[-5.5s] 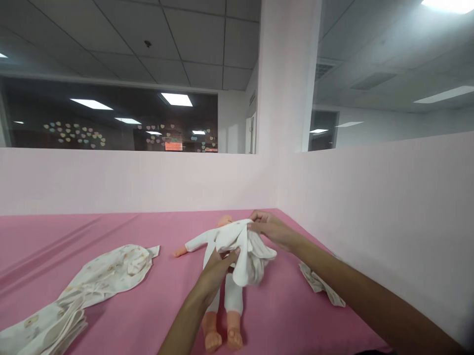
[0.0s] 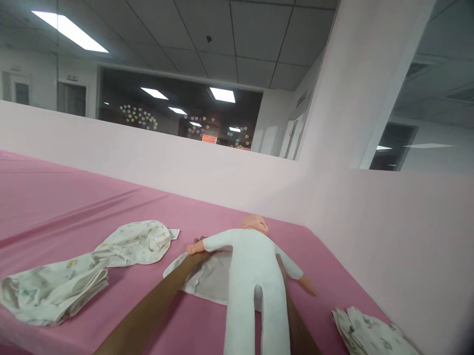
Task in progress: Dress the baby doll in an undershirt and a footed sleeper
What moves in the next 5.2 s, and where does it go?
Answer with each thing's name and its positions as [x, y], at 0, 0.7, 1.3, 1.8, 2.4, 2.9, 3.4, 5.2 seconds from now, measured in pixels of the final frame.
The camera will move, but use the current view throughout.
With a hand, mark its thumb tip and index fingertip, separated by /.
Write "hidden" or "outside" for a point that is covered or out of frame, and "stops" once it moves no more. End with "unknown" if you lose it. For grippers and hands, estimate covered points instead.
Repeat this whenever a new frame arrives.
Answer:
baby doll with white cloth body: hidden hidden [244, 270] [247, 272] [245, 277] [245, 277] [244, 273] [228, 271]
white printed long-sleeved undershirt: hidden hidden [195, 270] [195, 269] [212, 249] [219, 257] [222, 262] [260, 287]

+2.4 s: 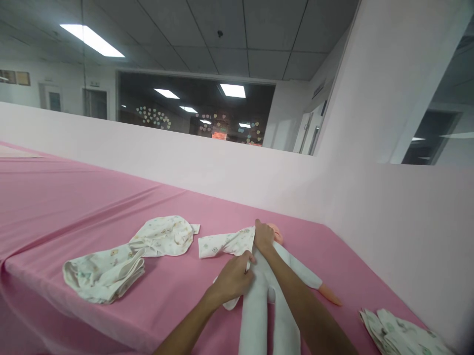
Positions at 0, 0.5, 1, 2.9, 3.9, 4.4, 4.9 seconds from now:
baby doll with white cloth body: [267, 273] [267, 273] [265, 270] [250, 267] hidden [255, 272] [255, 272]
white printed long-sleeved undershirt: [236, 246] [245, 253] [244, 258] [283, 285] [291, 274] [283, 271] [275, 267]
left hand: [246, 272]/[255, 265] [255, 267]/[261, 261] [308, 279]/[314, 264] [311, 268]/[305, 261] unknown
right hand: [259, 229]/[255, 227] [282, 247]/[278, 250] [305, 289]/[301, 293] [304, 259]/[303, 263] [294, 267]/[297, 260] [296, 286]/[296, 292] [279, 296]/[276, 288]

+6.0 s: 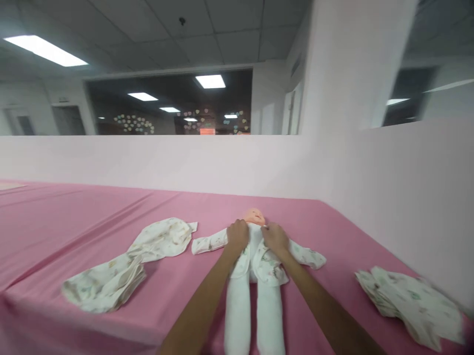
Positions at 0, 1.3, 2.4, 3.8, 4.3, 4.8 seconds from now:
left hand: [244, 225]/[244, 226] [245, 222]/[246, 223] [248, 223]/[251, 225] [249, 225]/[248, 225] [246, 226]/[247, 226] [243, 238]/[242, 242]
right hand: [266, 227]/[263, 230] [257, 221]/[253, 225] [258, 224]/[254, 227] [253, 225]/[249, 227] [257, 226]/[255, 227] [256, 236]/[261, 239]

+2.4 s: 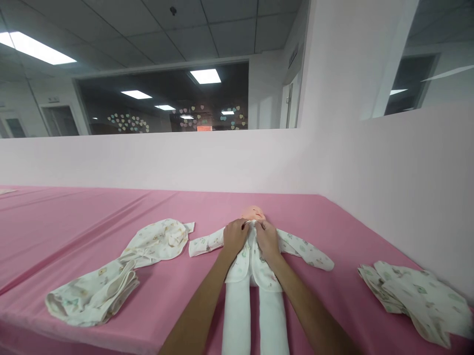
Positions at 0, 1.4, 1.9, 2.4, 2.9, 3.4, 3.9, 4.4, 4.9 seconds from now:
white printed long-sleeved undershirt: [254, 251] [253, 253] [253, 253] [252, 245] stops
left hand: [246, 222]/[250, 224] [247, 224]/[247, 224] [244, 226]/[246, 225] [241, 239]/[241, 243] [242, 234]/[245, 234] [244, 235]/[247, 234] [245, 234]/[249, 230] [246, 235]/[250, 237] [246, 240]/[250, 243]
right hand: [257, 223]/[253, 226] [252, 224]/[248, 227] [256, 226]/[254, 226] [255, 236]/[260, 239] [265, 238]/[262, 230] [263, 237]/[262, 241] [260, 235]/[257, 234] [259, 234]/[257, 236] [255, 238]/[252, 237]

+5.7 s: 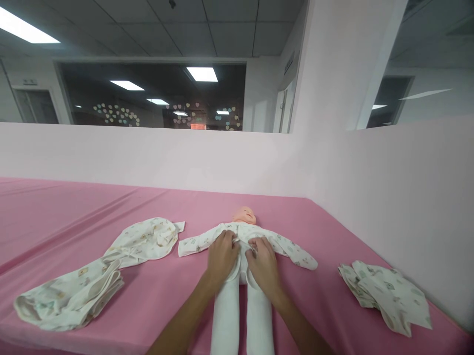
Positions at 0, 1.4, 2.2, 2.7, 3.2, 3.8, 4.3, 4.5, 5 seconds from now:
left hand: [232, 243]/[235, 240] [236, 251]/[237, 262] [235, 254]/[238, 258] [236, 256]/[240, 263] [239, 259]/[239, 265] [239, 250]/[239, 263] [238, 251]/[239, 262] [232, 246]/[233, 254] [222, 237]/[220, 251]
right hand: [252, 250]/[247, 246] [258, 256]/[252, 253] [254, 255]/[247, 254] [249, 255]/[244, 251] [245, 262]/[237, 255] [244, 260]/[242, 249] [243, 268]/[238, 252] [248, 265]/[245, 251] [271, 254]/[269, 264]

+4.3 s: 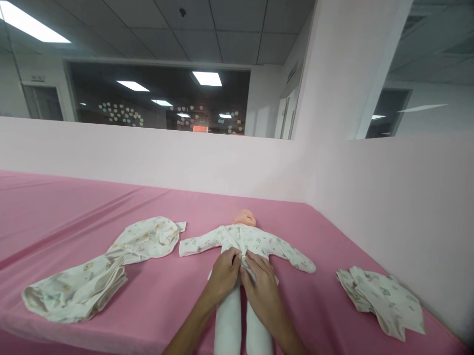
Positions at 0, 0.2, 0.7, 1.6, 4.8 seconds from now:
white printed long-sleeved undershirt: [244, 246] [244, 246] [244, 252] [243, 248] [265, 239]
white printed baby pants: [381, 298] [381, 298] [381, 298] [381, 298] [269, 293]
left hand: [241, 252]/[241, 263] [234, 247]/[236, 255] [224, 238]/[221, 252] [224, 239]/[223, 245] [273, 274]/[279, 271]
right hand: [245, 268]/[240, 253] [250, 266]/[247, 253] [272, 257]/[270, 266] [282, 256]/[276, 253] [366, 282]/[344, 253]

